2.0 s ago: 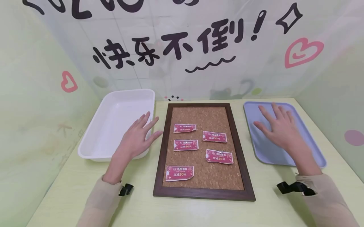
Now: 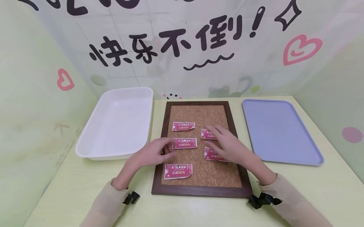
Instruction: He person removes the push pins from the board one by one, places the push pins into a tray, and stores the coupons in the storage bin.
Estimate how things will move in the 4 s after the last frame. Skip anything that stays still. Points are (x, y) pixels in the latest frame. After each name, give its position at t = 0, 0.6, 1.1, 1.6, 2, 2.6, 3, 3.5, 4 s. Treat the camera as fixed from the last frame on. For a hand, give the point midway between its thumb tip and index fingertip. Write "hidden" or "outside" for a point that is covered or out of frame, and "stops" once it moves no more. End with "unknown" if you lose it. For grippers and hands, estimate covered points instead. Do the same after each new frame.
left hand: (177, 152) (176, 160) (174, 165) (171, 167) stops
right hand: (205, 135) (186, 154) (180, 168) (180, 168) (178, 168) (180, 168) (180, 169) (181, 168) (185, 163)

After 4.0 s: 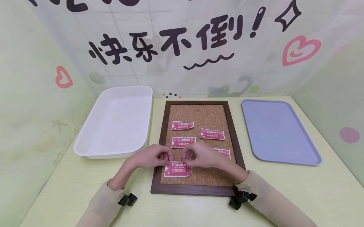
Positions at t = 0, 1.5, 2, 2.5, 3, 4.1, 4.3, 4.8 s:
pink coupon: (178, 169) (174, 140) (166, 129) (154, 122) (142, 119) (129, 124) (129, 126) (129, 130)
small metal push pin: (184, 161) (222, 131) (240, 126) (254, 125) (264, 125) (280, 131) stops
left hand: (171, 164) (164, 140) (156, 130) (143, 124) (132, 121) (118, 126) (118, 128) (119, 131)
right hand: (185, 162) (226, 134) (243, 128) (256, 126) (267, 126) (283, 131) stops

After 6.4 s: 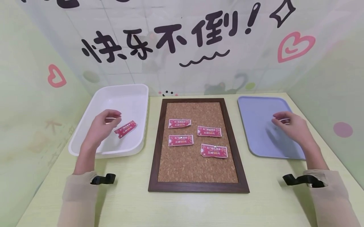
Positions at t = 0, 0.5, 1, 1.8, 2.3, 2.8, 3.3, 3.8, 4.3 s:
left hand: (120, 116) (137, 118) (156, 125) (180, 136) (188, 139) (197, 141) (203, 142) (205, 145) (205, 147)
right hand: (276, 118) (269, 117) (260, 119) (236, 128) (226, 138) (219, 145) (217, 147) stops

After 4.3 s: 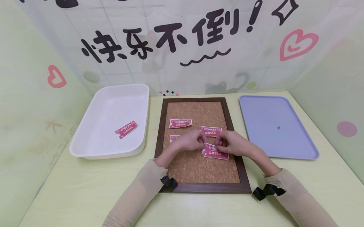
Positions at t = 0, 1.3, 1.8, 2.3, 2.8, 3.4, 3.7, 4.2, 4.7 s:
pink coupon: (215, 152) (215, 152) (214, 149) (210, 142) (203, 136) (191, 128) (184, 122) (168, 116) (151, 116)
small metal push pin: (216, 146) (217, 146) (221, 139) (226, 132) (234, 126) (252, 118) (258, 117) (266, 117) (276, 119)
left hand: (207, 147) (207, 147) (206, 145) (202, 138) (195, 133) (182, 127) (174, 122) (157, 118) (140, 118)
right hand: (218, 148) (219, 147) (224, 142) (229, 135) (237, 128) (254, 119) (260, 118) (269, 117) (279, 119)

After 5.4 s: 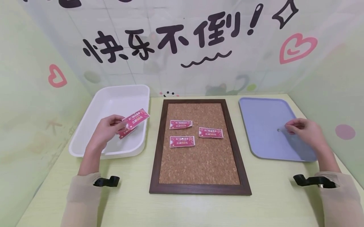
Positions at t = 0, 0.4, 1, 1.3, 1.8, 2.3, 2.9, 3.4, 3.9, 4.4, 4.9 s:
pink coupon: (135, 119) (130, 123) (129, 128) stops
left hand: (126, 121) (120, 125) (119, 130) (119, 131) (118, 129) (119, 123) (127, 120) (139, 120) (156, 125) (166, 131) (170, 136)
right hand: (289, 126) (290, 129) (289, 131) (290, 131) (289, 130) (291, 126) (288, 120) (272, 117) (250, 120) (224, 125) (203, 131)

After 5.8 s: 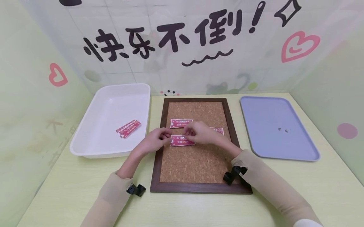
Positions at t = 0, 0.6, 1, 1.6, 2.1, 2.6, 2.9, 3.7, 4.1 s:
pink coupon: (183, 141) (183, 141) (183, 141) (183, 141) (183, 140) (183, 140) (182, 139) (176, 129) (167, 123)
small metal push pin: (183, 137) (184, 137) (183, 136) (183, 136) (183, 136) (185, 134) (186, 132) (209, 121) (226, 117)
left hand: (172, 137) (172, 137) (173, 140) (173, 142) (172, 142) (172, 141) (172, 139) (164, 131) (155, 126)
right hand: (185, 137) (184, 138) (184, 137) (184, 139) (184, 138) (186, 136) (188, 134) (210, 123) (228, 119)

